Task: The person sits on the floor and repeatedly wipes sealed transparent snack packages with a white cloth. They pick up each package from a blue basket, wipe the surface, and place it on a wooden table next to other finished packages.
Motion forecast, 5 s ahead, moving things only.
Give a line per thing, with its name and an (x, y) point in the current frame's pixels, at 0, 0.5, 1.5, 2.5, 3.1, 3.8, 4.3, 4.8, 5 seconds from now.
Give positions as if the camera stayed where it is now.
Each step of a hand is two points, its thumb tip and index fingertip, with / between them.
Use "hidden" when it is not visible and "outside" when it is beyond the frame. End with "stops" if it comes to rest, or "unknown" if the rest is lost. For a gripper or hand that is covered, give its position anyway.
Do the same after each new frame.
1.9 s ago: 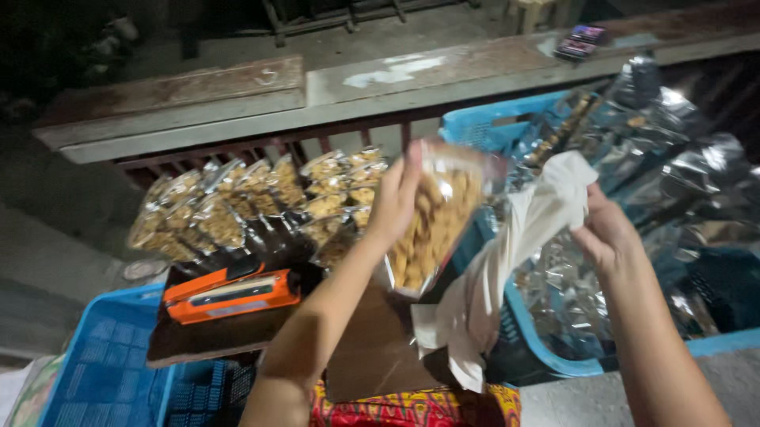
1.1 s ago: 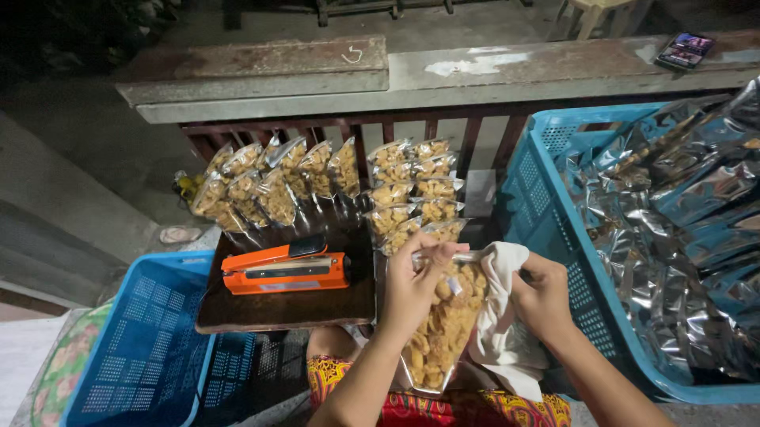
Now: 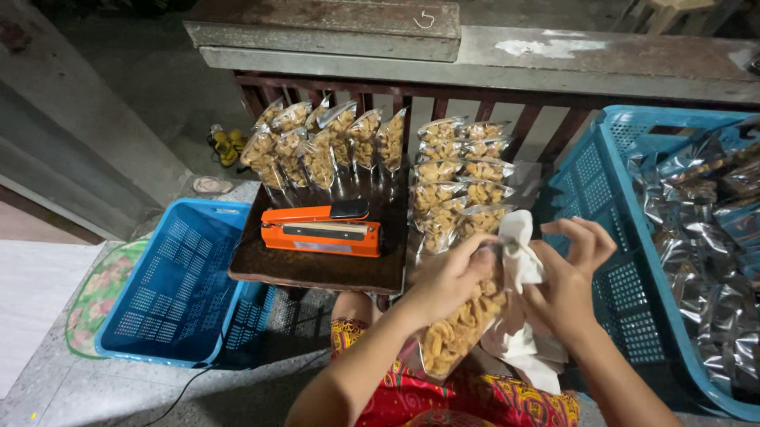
white cloth: (520, 297) (533, 293) (535, 309) (551, 302) (557, 303) (552, 304) (592, 267) (536, 308) (533, 307)
clear foil-backed snack pouch: (458, 318) (471, 308) (467, 307) (471, 315) (471, 315) (468, 289) (485, 276) (482, 293) (479, 295)
left hand: (492, 261)/(495, 255) (502, 261)/(504, 257) (495, 240)/(495, 247) (505, 237)/(524, 243) (513, 237)/(530, 252) (493, 215)/(505, 223) (483, 226)/(493, 221) (494, 230)/(503, 223) (500, 225)/(499, 224)
right hand: (529, 280)/(526, 250) (542, 290)/(516, 259) (551, 309)/(528, 274) (541, 287)/(528, 246) (546, 283)/(538, 245) (562, 307)/(550, 273) (607, 249)/(592, 226) (519, 257)/(518, 233) (524, 261)/(520, 229)

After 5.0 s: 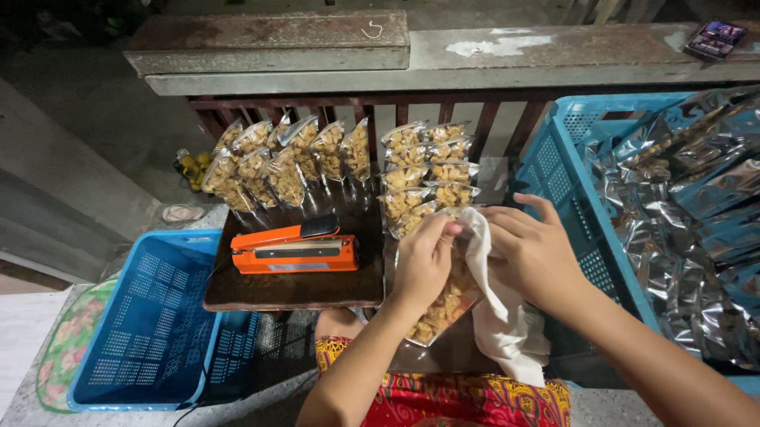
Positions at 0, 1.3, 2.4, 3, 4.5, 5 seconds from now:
white cloth: (496, 302) (503, 254) (480, 237) (465, 248) (495, 307) (463, 312)
clear foil-backed snack pouch: (444, 297) (450, 242) (453, 272) (435, 249) (422, 242) (436, 223)
left hand: (456, 226)/(455, 224) (458, 255)/(419, 222) (443, 277)/(446, 233) (431, 264)/(450, 247) (365, 239)/(384, 220) (395, 222)/(425, 214)
right hand: (484, 258)/(475, 227) (488, 243)/(483, 214) (468, 242)/(472, 214) (447, 271)/(463, 227) (460, 295)/(455, 276) (446, 336)/(454, 277)

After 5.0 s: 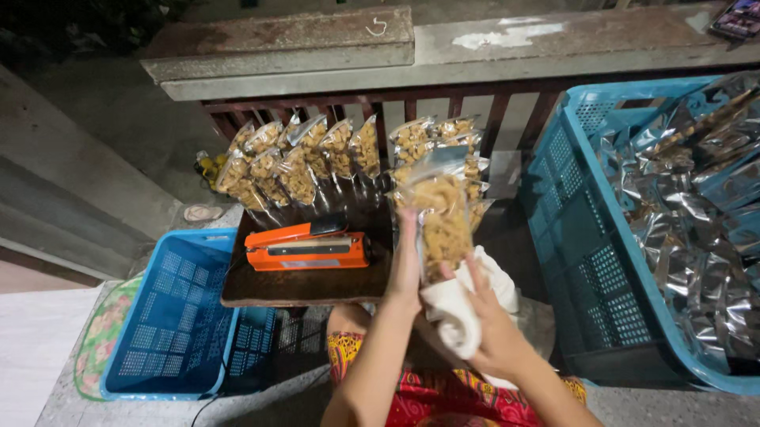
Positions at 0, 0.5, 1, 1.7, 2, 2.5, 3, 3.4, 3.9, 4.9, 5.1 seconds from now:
white cloth: (469, 308) (473, 236) (489, 236) (466, 282) (467, 262) (459, 285) (545, 274) (462, 245) (382, 254) (536, 285) (618, 269)
clear foil-backed snack pouch: (442, 219) (457, 254) (456, 233) (419, 226) (419, 221) (375, 210) (314, 174) (326, 176) (313, 177) (319, 179) (319, 179)
left hand: (400, 219)/(431, 211) (445, 274)/(452, 247) (442, 272)/(466, 242) (399, 243)/(411, 217) (426, 254)/(425, 222) (363, 211)/(375, 194) (323, 182)/(303, 156) (324, 189)/(306, 170) (313, 183)/(299, 190) (530, 232)/(525, 221) (612, 174)/(593, 167)
right hand: (453, 332)/(460, 273) (446, 247)/(490, 192) (452, 261)/(481, 211) (448, 309)/(463, 283) (444, 296)/(467, 278) (460, 285)/(458, 267) (591, 267)/(587, 258) (488, 238)/(483, 230) (351, 218)/(345, 211) (579, 364)/(568, 344) (696, 243)/(685, 212)

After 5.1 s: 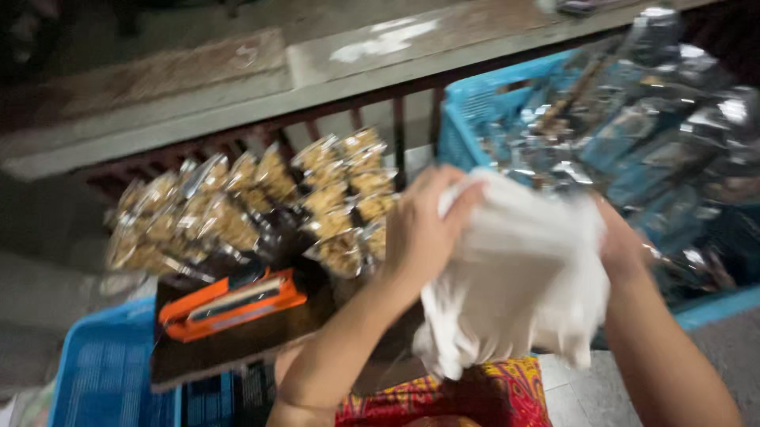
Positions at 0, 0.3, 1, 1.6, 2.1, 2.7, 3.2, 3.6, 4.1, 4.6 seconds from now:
white cloth: (513, 270) (567, 190) (591, 172) (549, 177) (457, 272) (448, 285) (447, 265) (446, 285) (449, 305) (447, 315)
clear foil-backed snack pouch: (568, 101) (568, 101) (577, 108) (476, 118) (375, 296) (403, 309) (401, 310) (417, 338) (412, 338) (411, 343)
left hand: (477, 192)/(461, 187) (524, 145)/(514, 129) (608, 49)/(597, 45) (456, 34)/(449, 35) (346, 244)/(352, 237) (394, 250)/(382, 258) (371, 251)/(362, 249) (424, 261)/(415, 254) (408, 270)/(414, 263) (402, 275)/(407, 265)
right hand: (575, 224)/(561, 196) (692, 112)/(653, 98) (683, 110)/(662, 104) (619, 113)/(586, 75) (455, 246)/(429, 215) (442, 262)/(427, 249) (447, 254)/(436, 232) (444, 273)/(435, 242) (445, 287)/(418, 270) (436, 296)/(408, 276)

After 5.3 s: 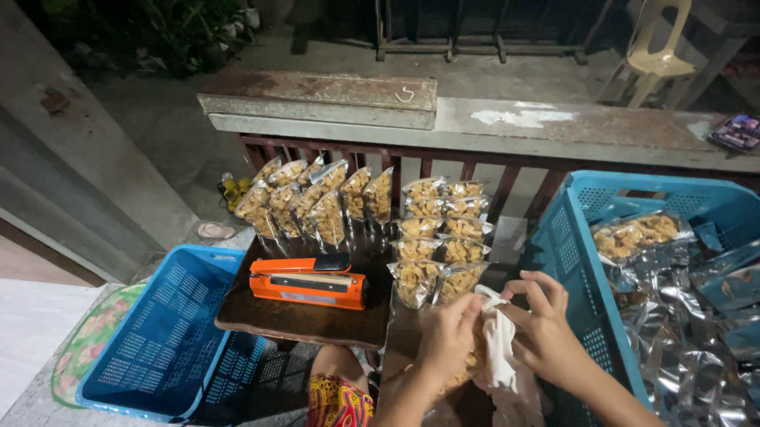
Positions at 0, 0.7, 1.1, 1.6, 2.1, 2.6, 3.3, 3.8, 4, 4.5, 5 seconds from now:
white cloth: (499, 346) (521, 351) (530, 376) (528, 366) (554, 329) (514, 356) (509, 365) (505, 363) (506, 364) (502, 359) (509, 347)
clear foil-backed snack pouch: (463, 356) (450, 360) (457, 376) (454, 350) (472, 329) (485, 354) (465, 336) (471, 351) (464, 339) (448, 337) (460, 329)
left hand: (480, 299)/(482, 299) (456, 290)/(471, 304) (477, 305)/(494, 311) (463, 288)/(468, 290) (460, 284)/(462, 282) (481, 318)/(491, 310) (453, 299)/(463, 290) (477, 311)/(487, 307) (456, 301)/(468, 293) (434, 286)/(440, 277) (444, 299)/(427, 269)
right hand: (519, 342)/(497, 312) (529, 351)/(508, 317) (522, 357)/(509, 325) (539, 359)/(522, 326) (574, 290)/(576, 272) (513, 335)/(510, 310) (508, 345)/(503, 316) (501, 343)/(500, 312) (504, 344)/(503, 315) (509, 337)/(506, 308) (525, 329)/(512, 296)

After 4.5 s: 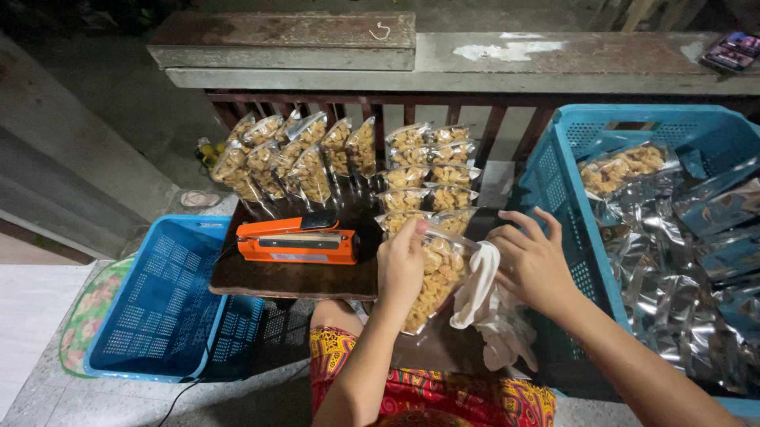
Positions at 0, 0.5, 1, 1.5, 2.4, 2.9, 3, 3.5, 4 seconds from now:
white cloth: (487, 294) (493, 282) (446, 284) (456, 287) (446, 305) (440, 314) (441, 313) (485, 311) (490, 331)
clear foil-backed snack pouch: (433, 279) (444, 269) (424, 255) (433, 286) (420, 254) (409, 246) (396, 237) (405, 252) (442, 243)
left hand: (417, 230)/(423, 221) (426, 241)/(408, 214) (469, 284)/(446, 239) (401, 295)/(456, 273) (410, 284)/(446, 278) (378, 257)/(412, 253) (358, 244)/(397, 235) (328, 243)/(354, 217) (392, 225)/(396, 229)
right hand: (493, 273)/(490, 246) (508, 264)/(495, 233) (442, 311)/(432, 265) (447, 270)/(458, 226) (420, 311)/(448, 254) (417, 324)/(445, 271) (417, 327)/(447, 271) (469, 296)/(480, 267) (439, 315)/(452, 276)

